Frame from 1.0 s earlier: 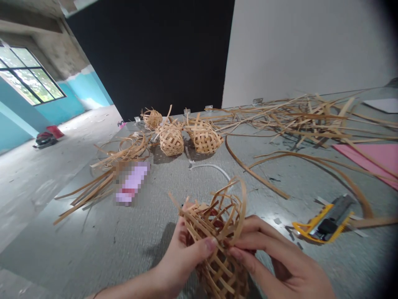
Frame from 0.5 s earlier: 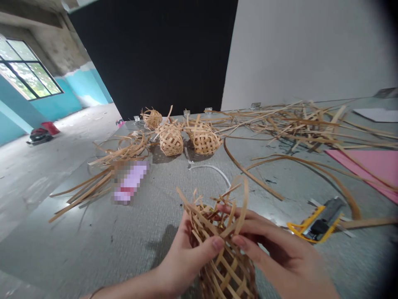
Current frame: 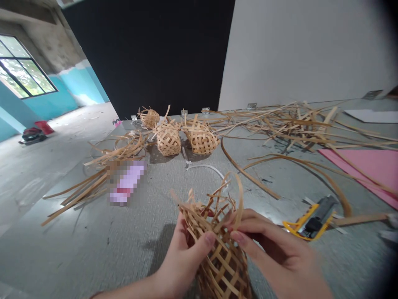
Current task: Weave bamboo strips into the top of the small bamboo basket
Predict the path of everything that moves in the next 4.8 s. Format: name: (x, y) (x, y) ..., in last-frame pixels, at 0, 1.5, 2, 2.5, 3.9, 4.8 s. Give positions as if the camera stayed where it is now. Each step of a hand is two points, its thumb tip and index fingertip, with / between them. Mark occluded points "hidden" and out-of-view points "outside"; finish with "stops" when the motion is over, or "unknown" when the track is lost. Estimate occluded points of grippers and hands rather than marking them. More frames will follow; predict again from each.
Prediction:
small unfinished woven bamboo basket: (218, 249) (214, 250) (218, 246) (245, 237) (277, 249) (261, 289)
left hand: (213, 230)/(201, 214) (217, 252)/(196, 211) (235, 280)/(199, 229) (262, 284)/(219, 219) (273, 216)/(277, 210) (219, 254)/(212, 214)
right hand: (229, 230)/(230, 238) (241, 245)/(225, 225) unknown

